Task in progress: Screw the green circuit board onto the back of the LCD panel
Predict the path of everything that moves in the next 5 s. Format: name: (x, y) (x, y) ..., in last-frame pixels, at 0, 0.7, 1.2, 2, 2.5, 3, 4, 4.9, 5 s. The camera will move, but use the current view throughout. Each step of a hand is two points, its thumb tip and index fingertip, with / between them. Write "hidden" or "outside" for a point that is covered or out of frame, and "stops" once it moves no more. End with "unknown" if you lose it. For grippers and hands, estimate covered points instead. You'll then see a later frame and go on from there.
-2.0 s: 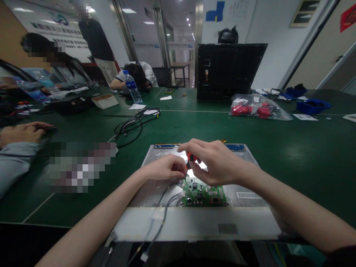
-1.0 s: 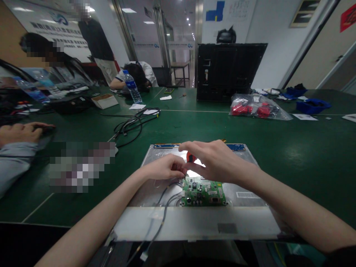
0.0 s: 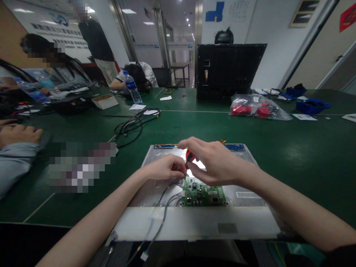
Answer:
right hand: (188, 165)/(177, 149) (186, 161)/(178, 151) (191, 162)/(178, 147) (191, 159)/(181, 149) (186, 162)/(183, 152) (190, 161)/(182, 151) (183, 164)/(184, 157) (185, 161)/(181, 149) (184, 161)/(184, 150)

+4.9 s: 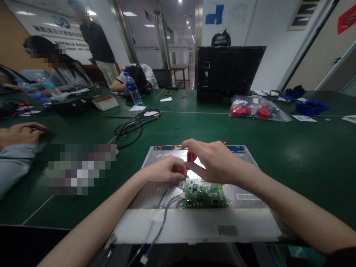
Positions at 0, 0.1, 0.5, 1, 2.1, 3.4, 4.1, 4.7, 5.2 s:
right hand: (185, 162)/(182, 151) (184, 162)/(184, 152) (183, 162)/(179, 151) (188, 163)/(180, 155) (183, 153)/(183, 153) (192, 164)/(187, 163) (184, 157)/(181, 150) (185, 163)/(182, 154) (186, 158)/(189, 152)

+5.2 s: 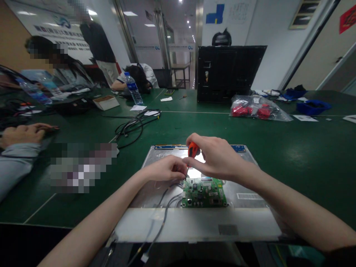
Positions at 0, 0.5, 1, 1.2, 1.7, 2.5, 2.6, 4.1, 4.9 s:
right hand: (186, 158)/(189, 152) (188, 157)/(183, 143) (184, 158)/(185, 149) (186, 158)/(179, 147) (187, 159)/(181, 146) (185, 160)/(176, 147) (181, 160)/(176, 147) (183, 154)/(173, 143) (183, 154)/(175, 146)

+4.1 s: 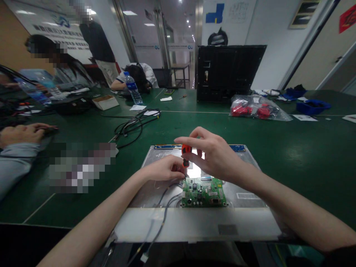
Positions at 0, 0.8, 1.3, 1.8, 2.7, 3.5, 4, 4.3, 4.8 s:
right hand: (183, 154)/(173, 143) (183, 154)/(175, 146) (188, 154)/(175, 145) (187, 152)/(184, 153) (181, 159)/(182, 154) (186, 160)/(182, 150) (178, 160)/(187, 155) (183, 159)/(183, 151) (185, 159)/(181, 149)

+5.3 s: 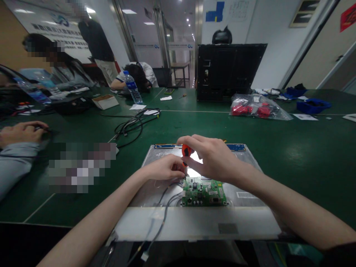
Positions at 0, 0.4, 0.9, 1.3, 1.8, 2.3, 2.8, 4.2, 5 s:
right hand: (184, 158)/(176, 146) (186, 160)/(178, 149) (187, 160)/(178, 146) (181, 157)/(173, 140) (186, 158)/(175, 143) (183, 155)/(171, 141) (185, 156)/(178, 149) (186, 154)/(172, 143) (185, 159)/(181, 156)

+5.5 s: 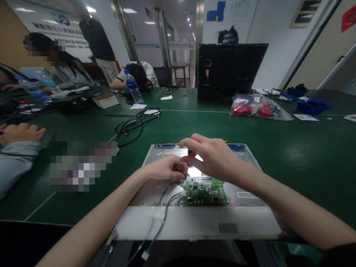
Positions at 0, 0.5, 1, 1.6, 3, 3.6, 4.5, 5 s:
right hand: (183, 156)/(180, 149) (189, 161)/(182, 150) (188, 157)/(182, 143) (184, 157)/(185, 148) (187, 156)/(180, 143) stops

